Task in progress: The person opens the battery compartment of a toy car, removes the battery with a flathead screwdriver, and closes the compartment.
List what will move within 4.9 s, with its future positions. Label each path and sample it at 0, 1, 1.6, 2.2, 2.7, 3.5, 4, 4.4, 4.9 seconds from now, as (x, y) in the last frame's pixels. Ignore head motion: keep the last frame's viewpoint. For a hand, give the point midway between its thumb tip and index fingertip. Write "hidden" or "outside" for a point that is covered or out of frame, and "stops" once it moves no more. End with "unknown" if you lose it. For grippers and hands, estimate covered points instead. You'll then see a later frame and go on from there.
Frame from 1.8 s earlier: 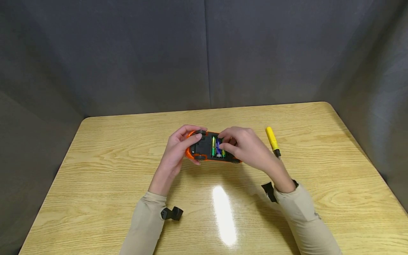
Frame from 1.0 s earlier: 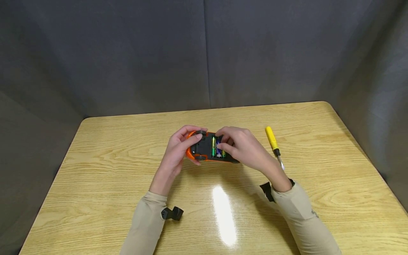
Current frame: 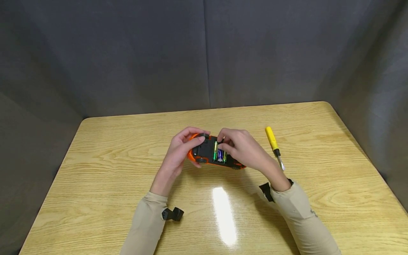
orange toy car: (217, 152) (217, 154) (216, 151) (214, 148) (206, 138) (193, 129) stops
green AA battery: (215, 151) (217, 152) (215, 148) (215, 142) (230, 128) (241, 123) (240, 128) (238, 134) (237, 138)
blue AA battery: (221, 154) (221, 155) (220, 153) (218, 150) (208, 136) (192, 126) stops
left hand: (205, 135) (206, 136) (204, 134) (201, 133) (193, 130) (178, 123) stops
right hand: (218, 144) (219, 143) (216, 140) (216, 137) (230, 121) (240, 117) (238, 122) (236, 129) (235, 132)

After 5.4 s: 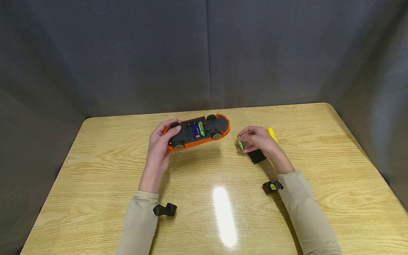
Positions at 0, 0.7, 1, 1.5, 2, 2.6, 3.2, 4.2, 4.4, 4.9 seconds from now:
orange toy car: (197, 132) (197, 133) (197, 133) (197, 133) (197, 133) (197, 133) (199, 134) (203, 137) stops
blue AA battery: (196, 130) (197, 130) (197, 130) (197, 130) (197, 130) (197, 130) (198, 131) (203, 135) (204, 136) (206, 137)
left hand: (181, 124) (182, 124) (182, 124) (182, 124) (182, 124) (182, 124) (183, 125) (189, 127) stops
right hand: (238, 137) (238, 139) (238, 140) (238, 143) (238, 145) (239, 140) (242, 125) (235, 123) (231, 126) (222, 133)

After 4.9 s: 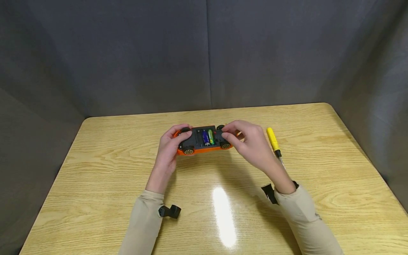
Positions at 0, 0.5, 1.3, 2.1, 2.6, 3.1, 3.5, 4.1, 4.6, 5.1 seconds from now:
orange toy car: (205, 140) (207, 141) (209, 144) (210, 146) (209, 145) (209, 145) (208, 145) (211, 148) (212, 149) (216, 154)
blue AA battery: (206, 137) (208, 140) (210, 143) (211, 143) (209, 142) (211, 142) (212, 142) (214, 142) (216, 141) (222, 142)
left hand: (192, 129) (194, 130) (198, 133) (199, 134) (197, 133) (198, 134) (198, 133) (200, 135) (201, 135) (207, 140)
right hand: (222, 134) (216, 140) (213, 146) (212, 148) (213, 147) (210, 147) (210, 146) (217, 137) (218, 135) (224, 134)

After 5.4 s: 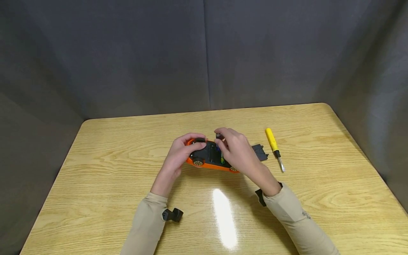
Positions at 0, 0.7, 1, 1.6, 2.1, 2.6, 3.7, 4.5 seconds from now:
orange toy car: (215, 155) (214, 153) (212, 152) (209, 149) (205, 146) (202, 145) (195, 142) (194, 142)
blue AA battery: (219, 142) (220, 138) (221, 136) (226, 132) (230, 129) (231, 130) (231, 135) (230, 143)
left hand: (206, 140) (203, 138) (202, 137) (197, 135) (193, 134) (190, 133) (182, 130) (181, 130)
right hand: (215, 136) (217, 133) (218, 131) (224, 127) (229, 124) (230, 124) (229, 129) (229, 138)

